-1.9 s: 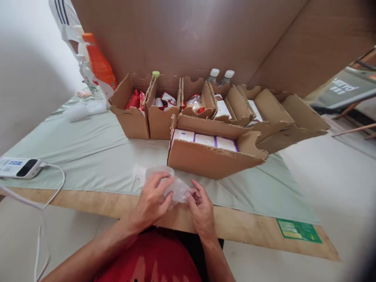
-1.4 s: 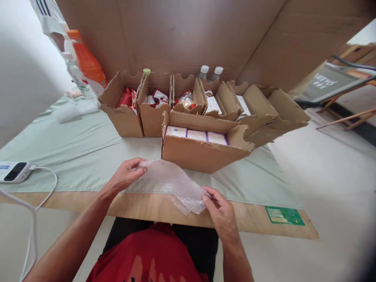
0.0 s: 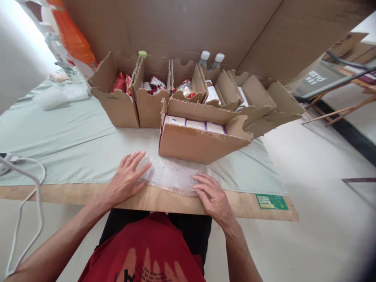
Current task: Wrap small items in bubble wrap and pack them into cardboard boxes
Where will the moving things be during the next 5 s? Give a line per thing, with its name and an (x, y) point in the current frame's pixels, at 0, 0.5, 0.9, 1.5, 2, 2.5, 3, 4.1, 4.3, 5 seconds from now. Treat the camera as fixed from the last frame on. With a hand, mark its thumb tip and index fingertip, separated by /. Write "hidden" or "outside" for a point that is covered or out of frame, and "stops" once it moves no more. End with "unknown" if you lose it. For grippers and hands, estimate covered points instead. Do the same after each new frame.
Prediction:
clear bubble wrap sheet: (169, 175) (166, 174) (163, 177) (163, 177) (170, 181) (170, 178) (164, 178) (165, 175) (167, 176) (163, 181)
left hand: (141, 175)/(149, 166) (138, 159)/(137, 150) (132, 159)/(135, 152) (158, 177)/(162, 164) (155, 178)/(159, 165) (154, 182)/(160, 168) (137, 160)/(145, 153) (147, 183)/(154, 172) (144, 182)/(149, 172) (133, 175)/(129, 178)
right hand: (198, 187)/(191, 189) (199, 190)/(190, 190) (196, 197)/(187, 196) (167, 179)/(163, 166) (195, 193)/(192, 180) (190, 197)/(188, 183) (191, 178)/(189, 175) (180, 189)/(178, 177) (212, 193)/(210, 185) (192, 180)/(192, 182)

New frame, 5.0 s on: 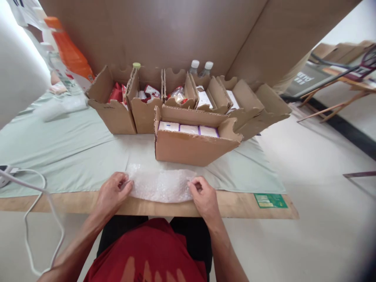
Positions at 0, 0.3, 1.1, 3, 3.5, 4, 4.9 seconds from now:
clear bubble wrap sheet: (160, 185) (160, 188) (162, 193) (194, 129) (193, 127) (193, 127) (177, 105)
cardboard box of white and purple packs: (194, 141) (194, 141) (194, 141) (194, 141) (194, 141) (194, 141) (179, 121)
left hand: (131, 180)/(127, 183) (130, 180)/(119, 167) (134, 186)/(130, 189) (179, 123)/(175, 128) (176, 195)/(185, 186) (155, 158)/(150, 144) (151, 138)/(138, 118)
right hand: (189, 182)/(189, 184) (191, 187)/(196, 172) (198, 193)/(197, 197) (213, 128)/(217, 138) unknown

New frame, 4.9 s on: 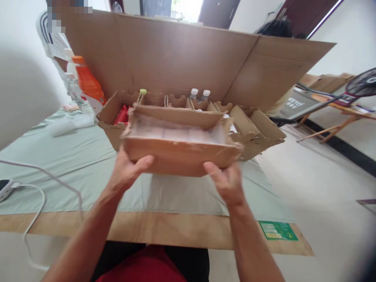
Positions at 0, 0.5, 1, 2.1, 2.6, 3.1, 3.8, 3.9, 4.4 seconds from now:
clear bubble wrap sheet: (178, 132) (189, 132) (58, 170) (91, 109) stops
cardboard box of white and purple packs: (179, 146) (196, 143) (67, 184) (91, 120) stops
left hand: (153, 163)/(141, 140) (157, 164)/(134, 123) (40, 204)/outside (120, 185)/(124, 179) (144, 207)/(142, 210) (136, 205)/(134, 203) (132, 200)/(129, 203) stops
right hand: (207, 168)/(209, 149) (211, 165)/(211, 158) (105, 168)/(115, 142) (118, 187)/(115, 184) (125, 201)/(125, 188) (123, 201)/(124, 191) stops

